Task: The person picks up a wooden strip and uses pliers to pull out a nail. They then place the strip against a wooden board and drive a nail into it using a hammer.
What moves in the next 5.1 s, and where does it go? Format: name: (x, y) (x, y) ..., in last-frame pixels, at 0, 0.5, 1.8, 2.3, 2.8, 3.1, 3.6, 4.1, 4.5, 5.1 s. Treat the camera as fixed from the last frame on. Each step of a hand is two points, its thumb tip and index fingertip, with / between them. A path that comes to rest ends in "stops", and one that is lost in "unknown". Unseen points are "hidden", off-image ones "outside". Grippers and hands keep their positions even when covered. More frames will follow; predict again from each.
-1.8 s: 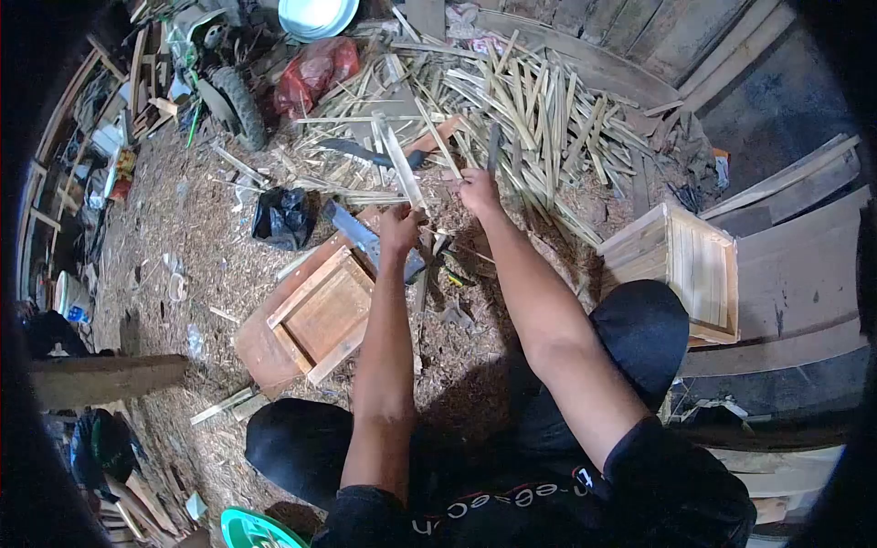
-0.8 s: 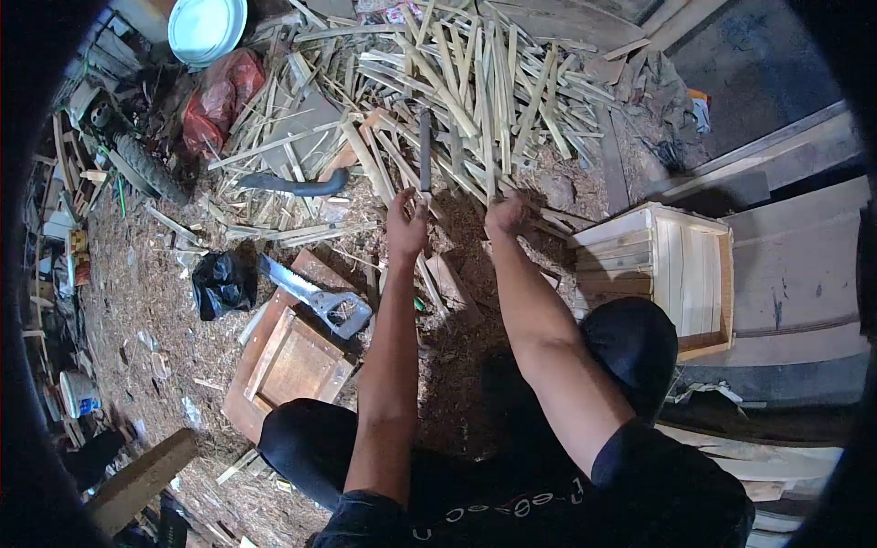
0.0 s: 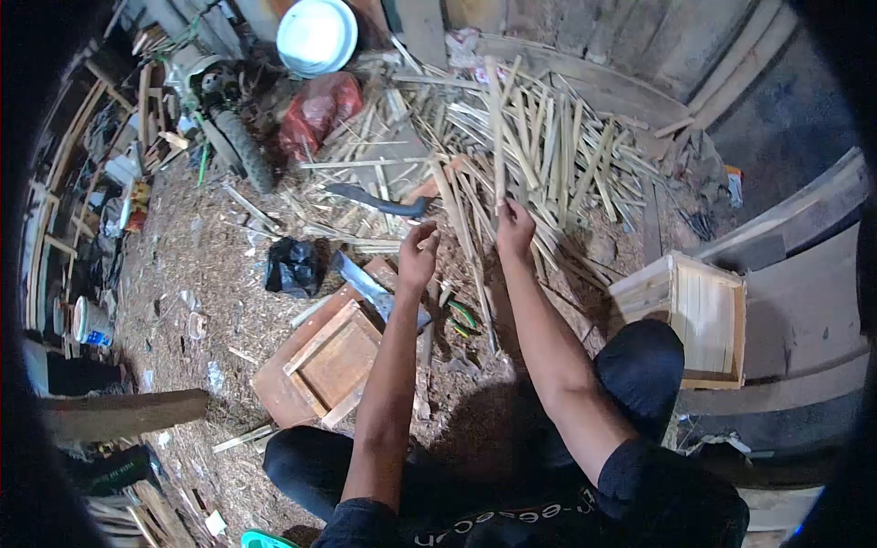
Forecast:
long bamboo strip: (497, 137) (241, 157) (227, 210) (245, 233) (221, 242) (224, 243) (273, 228) (435, 216) (443, 211) (443, 211)
left hand: (438, 232)/(435, 226) (279, 248)/(288, 225) (246, 284)/(252, 274) (246, 281)/(259, 266) (245, 285)/(250, 261) (249, 284)/(250, 261) (314, 273)/(321, 268) (401, 254)/(406, 254) (429, 239)/(434, 240) (543, 175)/(541, 175)
right hand: (501, 200)/(507, 200) (321, 260)/(325, 249) (292, 294)/(279, 293) (280, 304)/(285, 309) (292, 297)/(299, 290) (307, 297)/(309, 284) (351, 298)/(354, 295) (450, 265)/(453, 268) (473, 230)/(476, 227) (565, 176)/(567, 180)

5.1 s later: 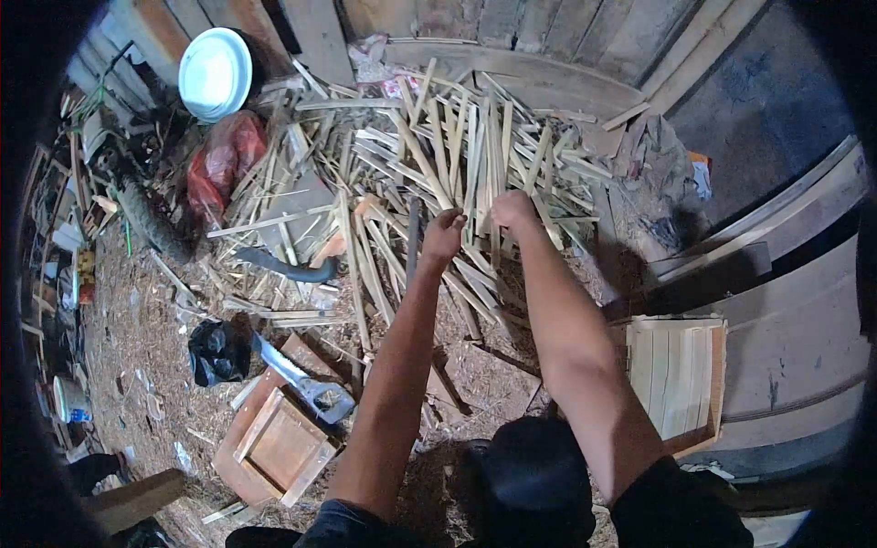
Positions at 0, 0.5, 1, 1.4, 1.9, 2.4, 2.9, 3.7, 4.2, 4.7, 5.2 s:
wide pale bamboo strip: (536, 162) (532, 166) (373, 95) (132, 213) (132, 375) (112, 371) (147, 362) (210, 321) (208, 315) (323, 243) (455, 234)
left hand: (461, 217)/(461, 213) (450, 242)/(448, 238) (345, 205)/(358, 200) (150, 271)/(167, 248) (143, 362)/(152, 352) (132, 379)/(136, 361) (176, 386)/(185, 370) (233, 373)/(220, 348) (241, 368)/(237, 342) (337, 288)/(343, 282) (455, 247)/(455, 235)
right hand: (494, 205)/(497, 209) (495, 238)/(503, 224) (394, 146)/(380, 153) (187, 287)/(181, 284) (181, 421)/(179, 409) (220, 441)/(213, 423) (188, 346)/(188, 323) (199, 287)/(201, 258) (213, 300)/(215, 280) (349, 239)/(354, 238) (518, 272)/(519, 268)

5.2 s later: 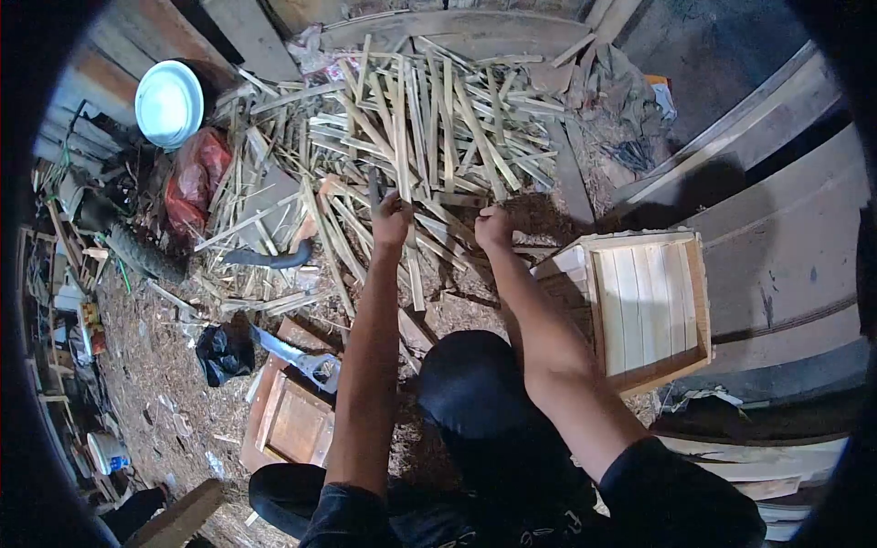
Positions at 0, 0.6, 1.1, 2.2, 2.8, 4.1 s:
long flat bamboo strip: (448, 123) (448, 123) (444, 118) (148, 134) (118, 184) (226, 279)
left hand: (408, 204)/(407, 193) (402, 190)/(398, 179) (385, 207)/(384, 200) (154, 200)/(170, 173) (142, 268)/(149, 247) (231, 317)/(235, 305)
right hand: (479, 216)/(480, 213) (459, 183)/(463, 181) (431, 184)/(443, 182) (212, 241)/(206, 226) (211, 313)/(202, 290) (253, 359)/(253, 353)

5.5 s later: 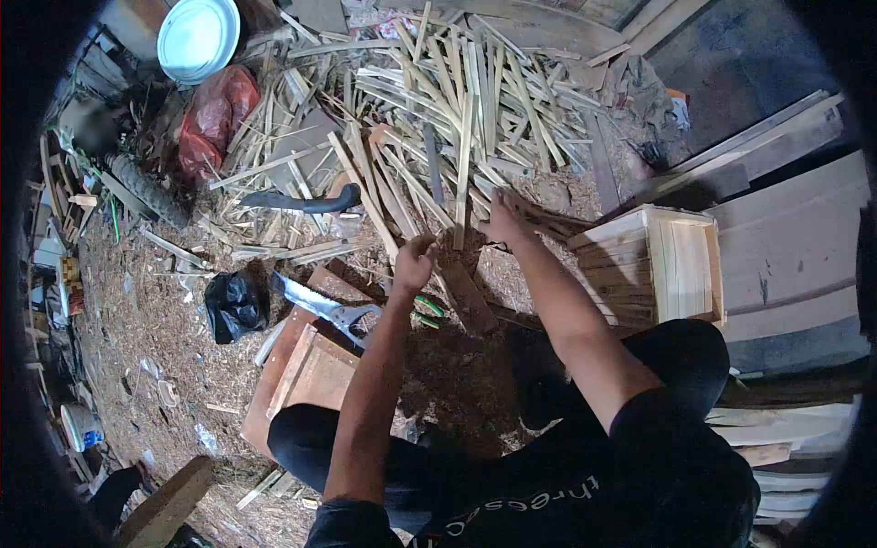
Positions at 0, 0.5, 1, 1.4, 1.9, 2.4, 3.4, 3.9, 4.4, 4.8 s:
long flat bamboo strip: (465, 167) (465, 167) (481, 174) (427, 186) stops
wide bamboo strip with nail: hidden hidden hidden hidden hidden hidden (488, 210) (464, 232) (463, 238) (457, 246)
left hand: (433, 244)/(432, 238) (447, 233)/(448, 229) (449, 257)/(450, 255) (445, 257)/(447, 256) (436, 255)/(439, 250) (366, 265)/(374, 256) (439, 262)/(439, 253) (446, 263)/(458, 266) (464, 274)/(466, 282) (450, 273)/(462, 283)
right hand: (482, 223)/(498, 192) (493, 226)/(498, 200) (506, 219)/(504, 212) (491, 205)/(488, 204) (470, 246)/(473, 231) (486, 233)/(489, 224) (505, 229)/(504, 236) (465, 237)/(468, 247) (463, 244)/(463, 252) (458, 257)/(454, 263)

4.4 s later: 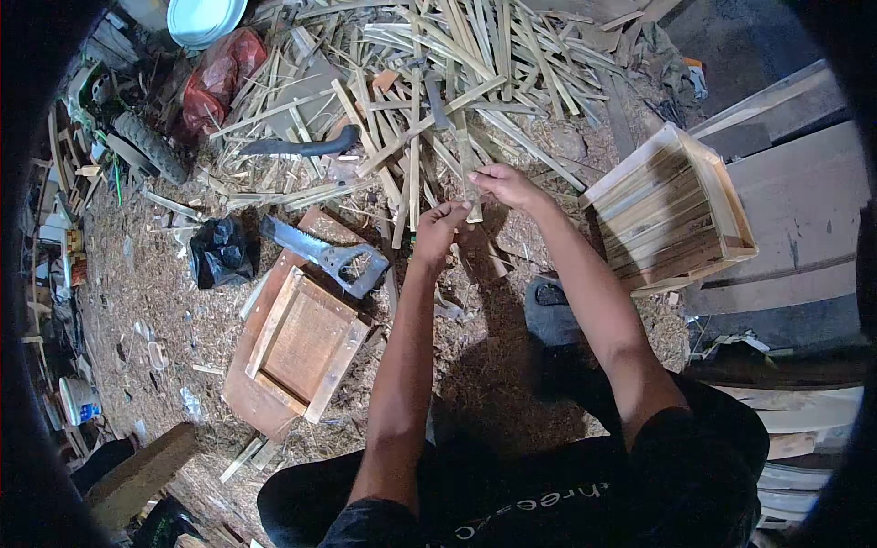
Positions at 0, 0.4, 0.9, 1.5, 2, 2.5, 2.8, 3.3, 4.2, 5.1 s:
wide bamboo strip with nail: (467, 167) (460, 174) (475, 188) (476, 178) (468, 160) (463, 111) (442, 126) (412, 111) (420, 104) (414, 91)
narrow pale bamboo strip: hidden hidden (501, 117) (501, 117) (498, 116) (488, 84) (486, 88) (469, 88) (439, 72) hidden
left hand: (467, 203)/(470, 214) (451, 200)/(465, 215) (465, 208)/(468, 220) (480, 212)/(474, 207) (482, 194)/(470, 185) (463, 130)/(464, 123) (438, 139)/(452, 140) (405, 153)/(425, 148) (408, 154)/(425, 143) (398, 161)/(432, 165)
right hand: (468, 177)/(468, 188) (461, 188)/(457, 197) (533, 164)/(538, 145) (534, 161)/(535, 157) (504, 138)/(512, 142) (487, 87)/(494, 85) (486, 105)/(485, 114) (481, 98)/(463, 103) (457, 96)/(452, 82) (424, 99)/(421, 92)

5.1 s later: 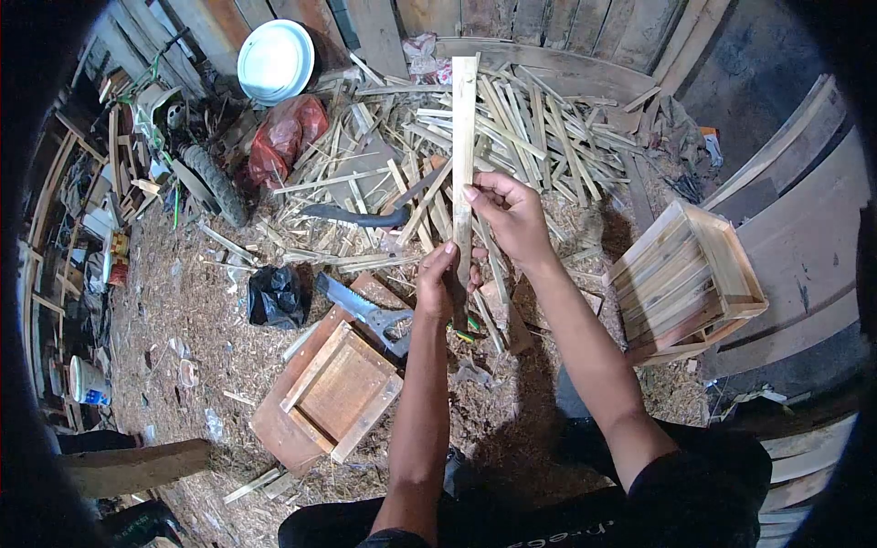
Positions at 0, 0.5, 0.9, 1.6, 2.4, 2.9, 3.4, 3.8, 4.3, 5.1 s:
wide bamboo strip with nail: (462, 185) (460, 191) (424, 215) (356, 295) (323, 299) (341, 287) (292, 216) (268, 221) (242, 227) (223, 225)
green and yellow pliers: (469, 329) (469, 329) (469, 329) (469, 329) (469, 329) (469, 329) (465, 303) (403, 226) (356, 184) (311, 261)
dark-handled hammer: hidden hidden (422, 356) (415, 345) (363, 341) (363, 341) (363, 341) (363, 341) hidden hidden
thin bamboo stick: hidden hidden hidden hidden hidden hidden hidden (445, 225) (350, 165) (312, 399)
left hand: (447, 240)/(473, 245) (446, 245)/(468, 246) (417, 240)/(438, 239) (353, 305)/(368, 300) (326, 312)/(336, 303) (339, 306)/(352, 302) (291, 233)/(304, 226) (269, 236)/(282, 228) (242, 241)/(256, 232) (221, 239)/(237, 229)
right hand: (469, 193)/(467, 186) (466, 194)/(463, 185) (459, 207)/(454, 200) (423, 289)/(431, 288) (381, 297)/(390, 299) (453, 306)/(461, 300) (461, 301)/(472, 293) (419, 224)/(421, 223) (380, 182)/(372, 188) (339, 277)/(314, 290)

